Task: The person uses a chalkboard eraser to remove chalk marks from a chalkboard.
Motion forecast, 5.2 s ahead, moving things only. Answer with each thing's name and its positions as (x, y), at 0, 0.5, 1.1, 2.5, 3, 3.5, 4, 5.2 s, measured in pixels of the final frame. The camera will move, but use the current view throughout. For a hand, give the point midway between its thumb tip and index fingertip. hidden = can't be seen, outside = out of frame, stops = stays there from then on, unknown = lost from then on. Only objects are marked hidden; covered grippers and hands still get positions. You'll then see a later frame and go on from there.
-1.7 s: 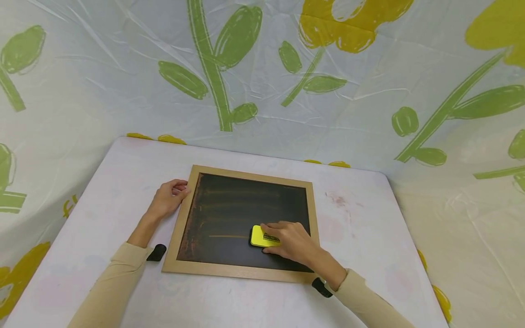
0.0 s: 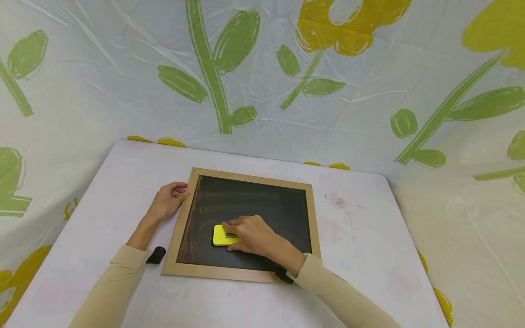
yellow and black chalkboard eraser: (228, 236) (214, 236) (223, 237) (267, 241) (276, 243) (285, 235) (298, 224) (325, 203)
right hand: (233, 239) (219, 239) (228, 240) (272, 244) (282, 246) (290, 238) (305, 226) (333, 204)

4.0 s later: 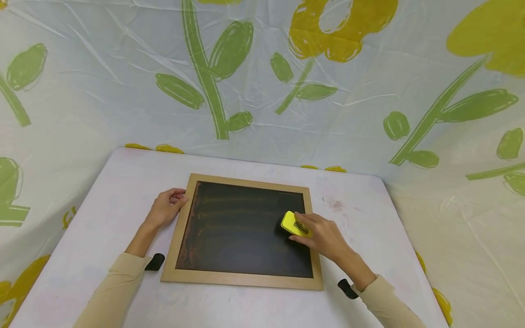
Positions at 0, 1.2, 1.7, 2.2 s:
yellow and black chalkboard eraser: (295, 226) (322, 205) (334, 205) (339, 207)
right hand: (302, 228) (330, 206) (343, 205) (347, 207)

